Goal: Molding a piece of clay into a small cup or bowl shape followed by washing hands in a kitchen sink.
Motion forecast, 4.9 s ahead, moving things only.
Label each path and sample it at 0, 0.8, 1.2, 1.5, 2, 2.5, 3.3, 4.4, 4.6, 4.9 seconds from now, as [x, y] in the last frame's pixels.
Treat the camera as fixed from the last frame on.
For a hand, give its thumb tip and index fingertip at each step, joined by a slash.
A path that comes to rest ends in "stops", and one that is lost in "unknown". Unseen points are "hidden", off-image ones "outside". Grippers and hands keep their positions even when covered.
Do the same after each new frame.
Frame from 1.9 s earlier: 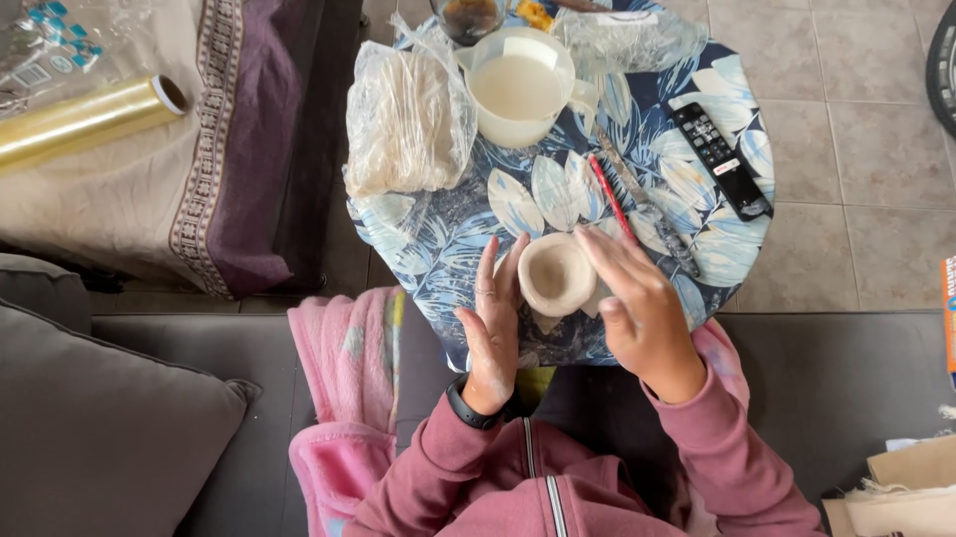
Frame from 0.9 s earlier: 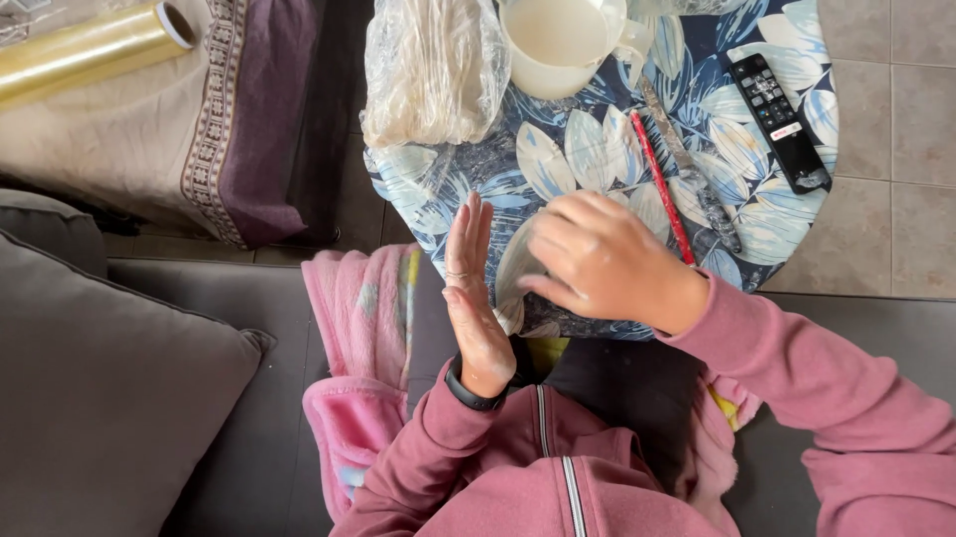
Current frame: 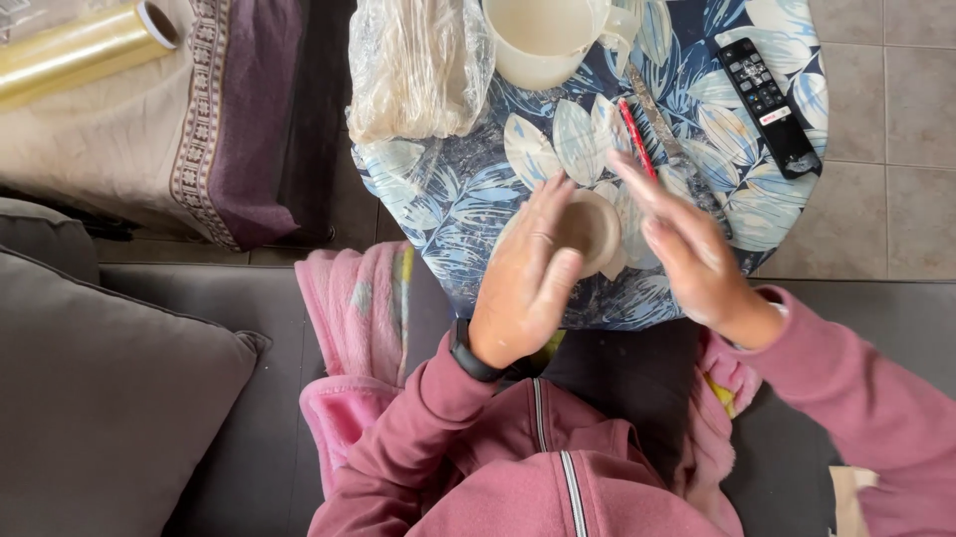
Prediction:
small clay cup: [586, 233] [570, 231] [550, 232] [564, 233] [575, 230] [574, 234] [573, 240] [561, 238] stops
left hand: [573, 253]/[559, 185] [539, 318]/[526, 252] [529, 310]/[513, 244] [575, 309]/[527, 216] [590, 275]/[525, 155] [546, 296]/[505, 187] [581, 325]/[508, 237] [530, 251]/[501, 188] [528, 263]/[494, 203] [525, 283]/[505, 222]
right hand: [641, 223]/[618, 159] [575, 320]/[554, 265] [536, 248]/[527, 172] [584, 240]/[594, 168] [590, 248]/[592, 183] [533, 280]/[524, 212] [604, 259]/[606, 197] [586, 201]/[559, 174] [600, 216]/[582, 173] [604, 258]/[605, 195]

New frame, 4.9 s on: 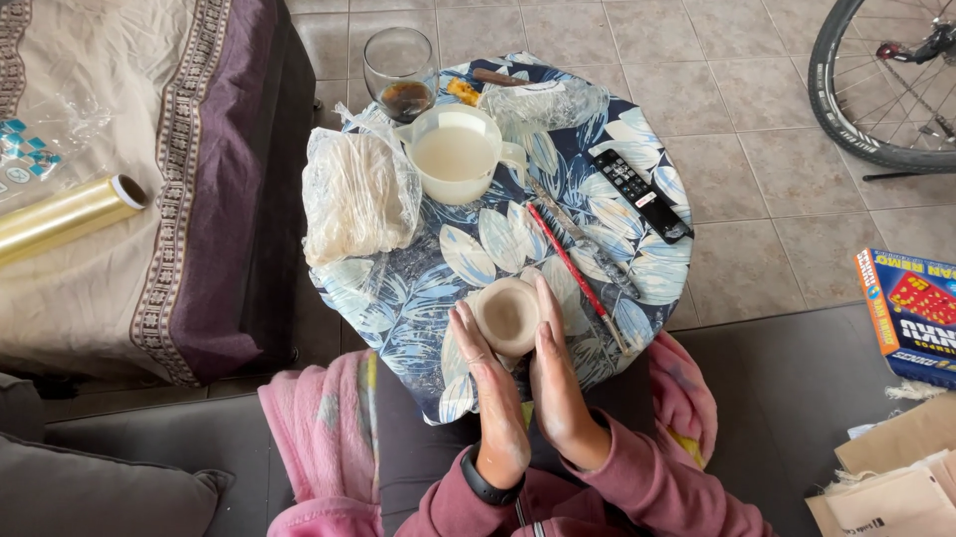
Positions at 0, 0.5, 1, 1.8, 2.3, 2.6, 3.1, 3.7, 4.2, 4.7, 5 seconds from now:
small clay cup: [508, 316] [510, 311] [511, 314] [506, 310] [516, 317] [521, 324] [528, 319] [526, 313] [510, 316] stops
left hand: [481, 361]/[457, 313] [499, 393]/[476, 332] [492, 418]/[479, 351] [550, 362]/[441, 276] [549, 350]/[435, 265] [552, 354]/[430, 267] [559, 353]/[459, 269] [555, 347]/[459, 266] [546, 348]/[443, 277] [537, 347]/[429, 273] [538, 346]/[429, 274]
right hand: [544, 328]/[536, 278] [549, 371]/[544, 311] [554, 405]/[547, 329] [510, 295]/[512, 280] [515, 294]/[516, 283] [508, 294]/[511, 296] [540, 299]/[563, 301] [534, 305]/[541, 290] [508, 369]/[506, 278] [488, 387]/[470, 313] [515, 401]/[491, 335]

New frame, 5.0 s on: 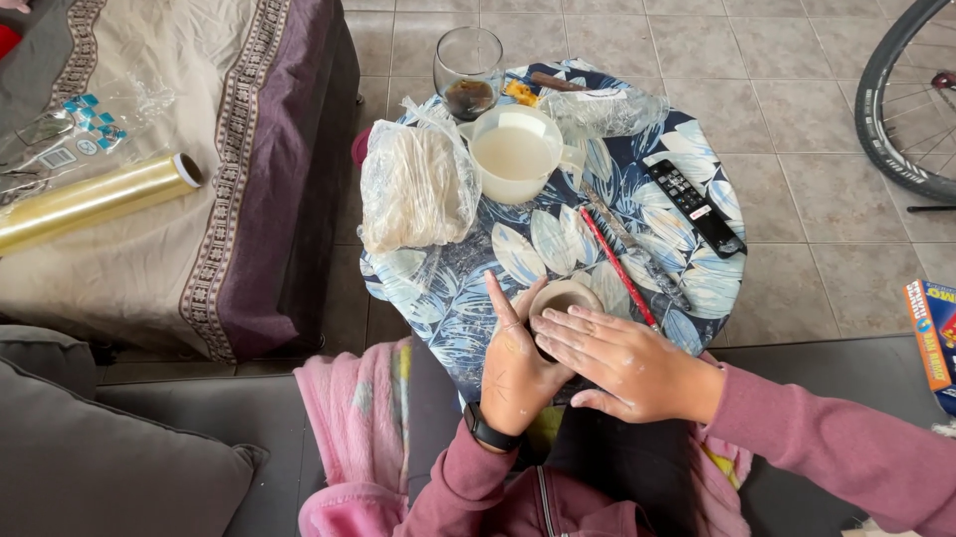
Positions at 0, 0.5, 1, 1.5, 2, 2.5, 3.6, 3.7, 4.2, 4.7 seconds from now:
left hand: [586, 353]/[483, 273] [600, 358]/[488, 269] [584, 356]/[485, 267] [586, 350]/[485, 271] [592, 355]/[490, 265] [592, 348]/[482, 269] [581, 355]/[484, 275] [588, 356]/[483, 272] [593, 384]/[463, 276] [559, 356]/[475, 296]
right hand: [567, 405]/[544, 337] [572, 368]/[549, 290] [597, 410]/[559, 341] [560, 372]/[533, 295] [618, 405]/[579, 336] [567, 384]/[529, 310] [597, 415]/[554, 342] [615, 407]/[571, 336] [579, 369]/[526, 304] [550, 299]/[541, 281]

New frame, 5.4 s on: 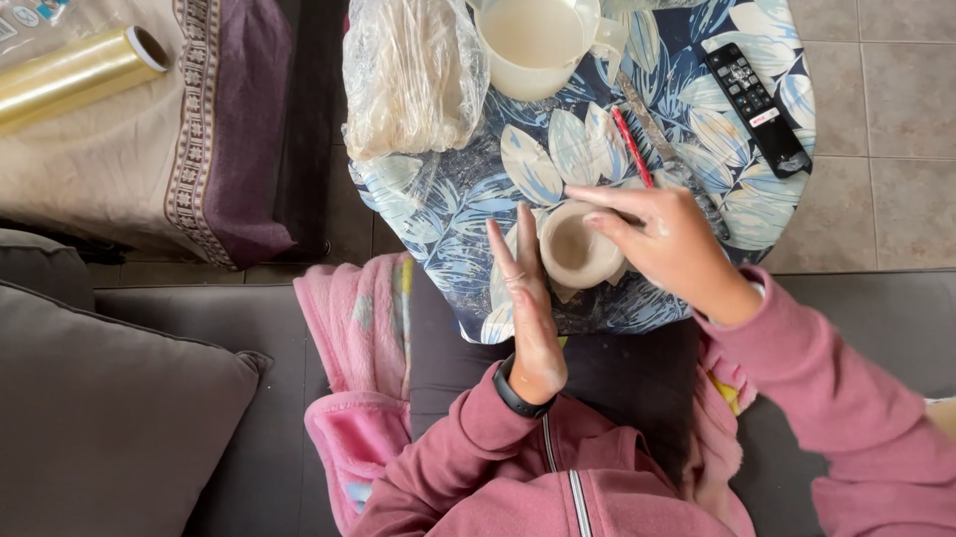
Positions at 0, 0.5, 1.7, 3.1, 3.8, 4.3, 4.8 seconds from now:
small clay cup: [581, 245] [578, 244] [539, 107] stops
left hand: [514, 287]/[485, 219] [530, 295]/[518, 210] [526, 258]/[491, 180] [440, 268]/[422, 235] [470, 195]/[450, 163] [482, 158]/[461, 129] [412, 78]/[419, 40]
right hand: [593, 214]/[577, 183] [674, 299]/[633, 242] [694, 226]/[624, 182] [728, 253]/[765, 244] [712, 179]/[739, 163] [704, 136]/[729, 121] [859, 68]/[876, 19]

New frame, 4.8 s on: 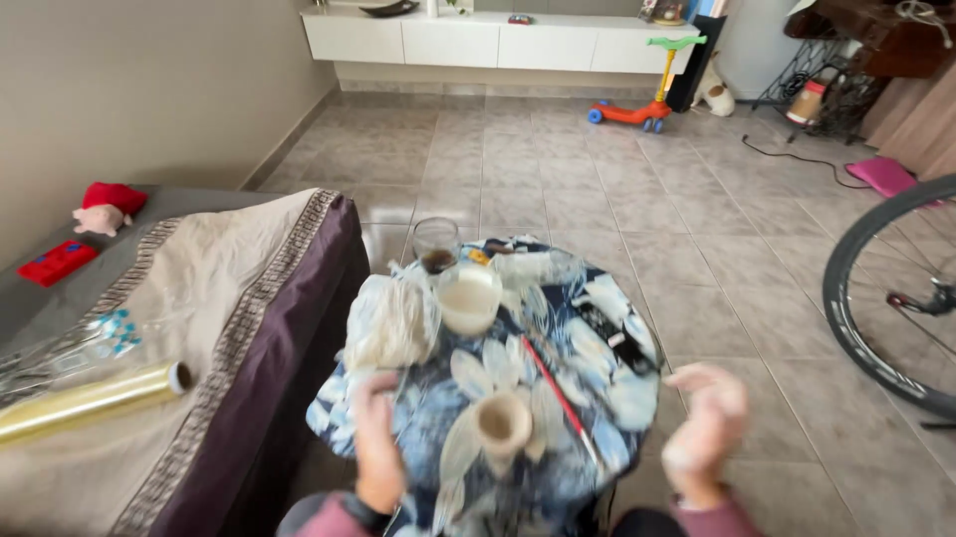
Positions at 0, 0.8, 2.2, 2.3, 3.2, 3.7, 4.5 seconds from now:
left hand: [386, 400]/[395, 374] [264, 31]/[283, 38] outside outside outside outside outside
right hand: [702, 400]/[699, 369] outside outside outside outside outside outside

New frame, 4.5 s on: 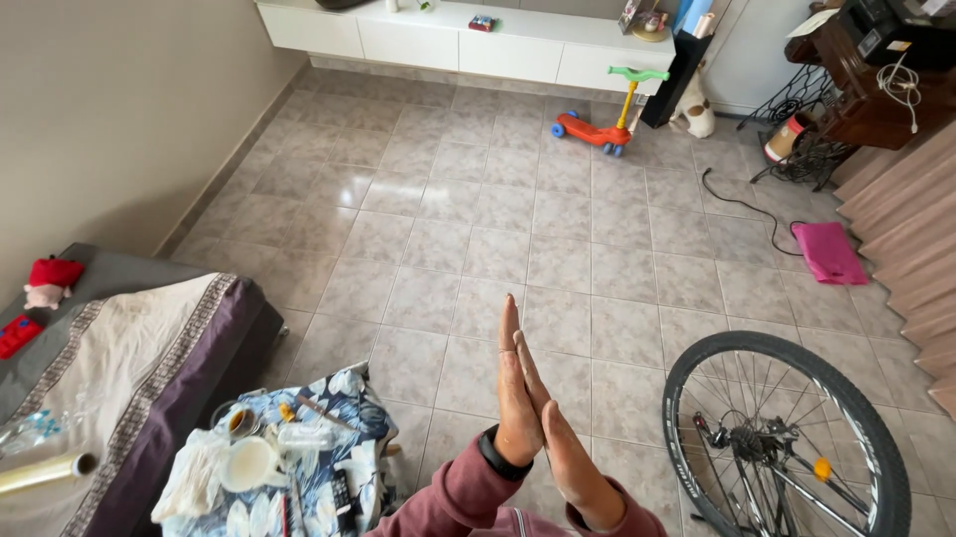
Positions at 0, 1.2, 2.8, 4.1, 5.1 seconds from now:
left hand: [509, 355]/[511, 303] [756, 59]/[764, 41] outside outside outside
right hand: [545, 397]/[514, 344] [711, 274]/[682, 251] outside outside outside

